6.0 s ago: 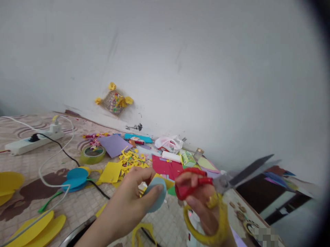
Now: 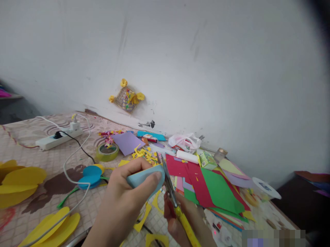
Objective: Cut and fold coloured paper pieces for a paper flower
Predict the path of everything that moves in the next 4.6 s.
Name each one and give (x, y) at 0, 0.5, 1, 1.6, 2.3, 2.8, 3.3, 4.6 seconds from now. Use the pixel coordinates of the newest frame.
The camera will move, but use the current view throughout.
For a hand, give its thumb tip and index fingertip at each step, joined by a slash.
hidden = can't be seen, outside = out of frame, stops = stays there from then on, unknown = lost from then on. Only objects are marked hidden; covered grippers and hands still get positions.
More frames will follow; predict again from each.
scissors with yellow and red handles: (175, 204) hidden hidden (206, 230) (206, 234) (209, 232) (211, 231) (188, 229)
light blue oval paper template: (148, 180) (148, 179) (151, 184) (163, 204) (162, 206) (163, 206) (165, 209) (161, 227)
left hand: (163, 171)/(151, 186) (162, 171)/(149, 186) (166, 175)/(154, 191) (179, 198)/(168, 209) (180, 202)/(169, 211) (179, 202)/(169, 213) (183, 207)/(171, 214) (70, 225)/(70, 214)

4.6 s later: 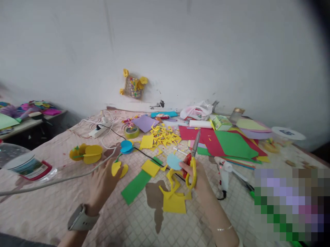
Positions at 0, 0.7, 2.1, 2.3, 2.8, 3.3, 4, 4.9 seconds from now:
scissors with yellow and red handles: (192, 161) (185, 162) (208, 124) (206, 125) (213, 127) (216, 126) (230, 122) (230, 121)
light blue oval paper template: (174, 162) (168, 168) (187, 128) (182, 129) (182, 131) (182, 134) (187, 136) (188, 135)
folded yellow paper rectangle: (151, 168) (156, 168) (179, 124) (176, 125) (178, 124) (181, 130) (186, 131) (186, 130)
left hand: (123, 165)/(122, 162) (152, 159)/(151, 162) (182, 129)/(181, 131) (183, 129)/(181, 128) (177, 128)/(176, 130) (175, 131)/(173, 140) (179, 132)/(177, 136) (181, 132)/(179, 132)
right hand: (179, 162)/(185, 165) (172, 168)/(179, 167) (187, 125)/(192, 126) (184, 127)/(189, 127) (188, 127)/(193, 126) (188, 129)/(193, 130) (194, 128)/(202, 127) unknown

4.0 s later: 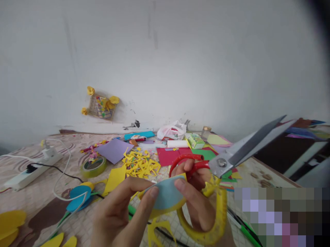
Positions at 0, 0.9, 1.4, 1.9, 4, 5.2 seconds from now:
scissors with yellow and red handles: (218, 169) (217, 167) (217, 166) (216, 166) (212, 168) (192, 169)
folded yellow paper rectangle: (165, 197) (166, 199) (166, 198) (166, 198) (170, 200) (174, 194)
left hand: (156, 190)/(154, 196) (158, 189)/(156, 189) stops

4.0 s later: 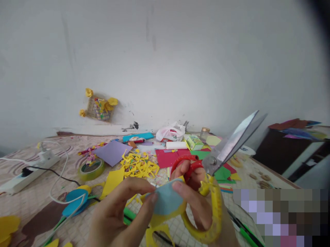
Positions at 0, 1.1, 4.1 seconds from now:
scissors with yellow and red handles: (209, 169) (189, 171) (191, 175)
light blue oval paper template: (167, 199) (166, 198) (144, 185)
folded yellow paper rectangle: (166, 202) (170, 196) (143, 179)
right hand: (172, 181)/(178, 175) (164, 190)/(173, 180) (161, 187)/(169, 185)

